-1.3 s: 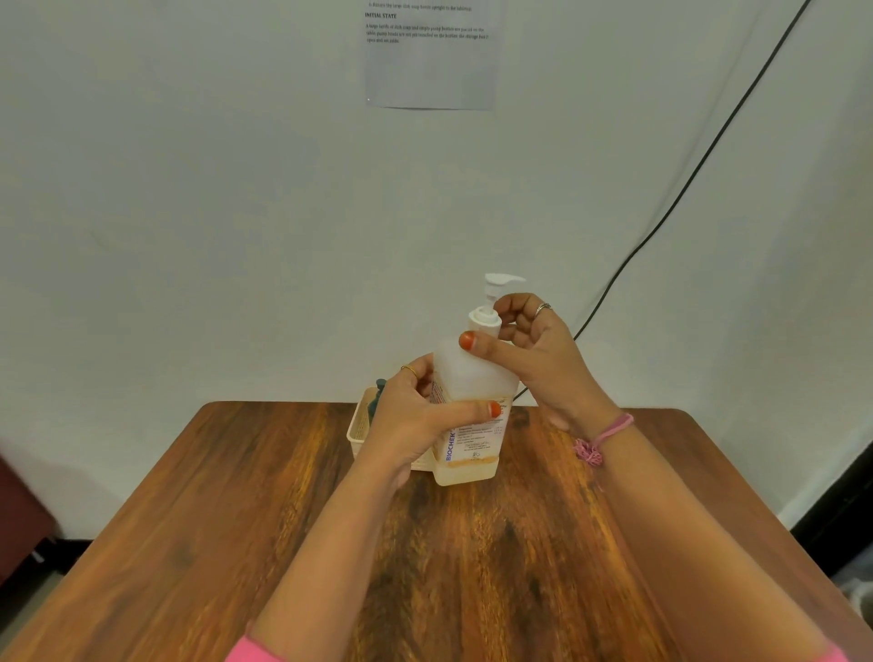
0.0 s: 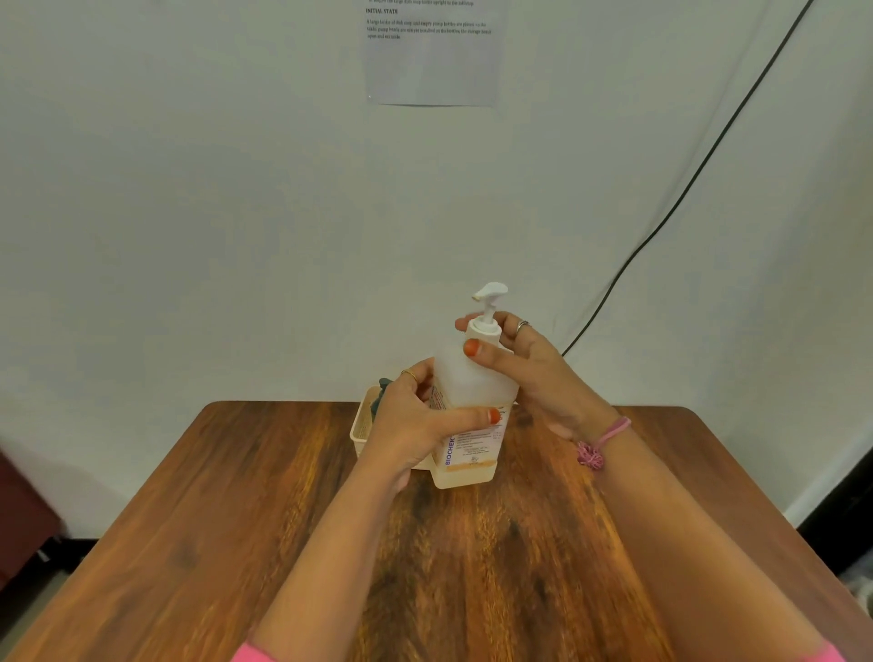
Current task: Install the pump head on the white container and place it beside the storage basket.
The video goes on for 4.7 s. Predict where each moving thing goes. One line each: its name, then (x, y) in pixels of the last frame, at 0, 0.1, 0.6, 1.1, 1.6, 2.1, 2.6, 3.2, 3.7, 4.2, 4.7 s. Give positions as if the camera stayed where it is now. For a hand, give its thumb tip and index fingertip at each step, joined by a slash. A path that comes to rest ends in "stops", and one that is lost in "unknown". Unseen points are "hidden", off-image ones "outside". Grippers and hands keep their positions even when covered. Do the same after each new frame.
white translucent bottle: (472, 408) (472, 408) (476, 407) (474, 400) (468, 401) (472, 401) (486, 412) (516, 420) (532, 411) (536, 410) (532, 422)
white pump head: (488, 307) (489, 308) (498, 304) (496, 300) (485, 303) (484, 301) (496, 314) (530, 353) (529, 366) (539, 371) (532, 387)
left hand: (498, 418)/(455, 366) (499, 418)/(455, 366) (504, 415)/(458, 361) (500, 404)/(458, 357) (496, 408)/(453, 357) (496, 408)/(454, 357) (507, 423)/(472, 373) (544, 437)/(504, 380) (538, 419)/(508, 393) (523, 411)/(522, 398) (521, 421)/(514, 411)
right hand: (469, 348)/(464, 322) (475, 346)/(466, 316) (481, 345)/(473, 319) (465, 338)/(467, 317) (476, 340)/(459, 317) (472, 335)/(462, 323) (482, 348)/(474, 336) (553, 403)/(540, 381) (552, 401)/(548, 381) (553, 397)/(549, 385) (546, 412)/(544, 403)

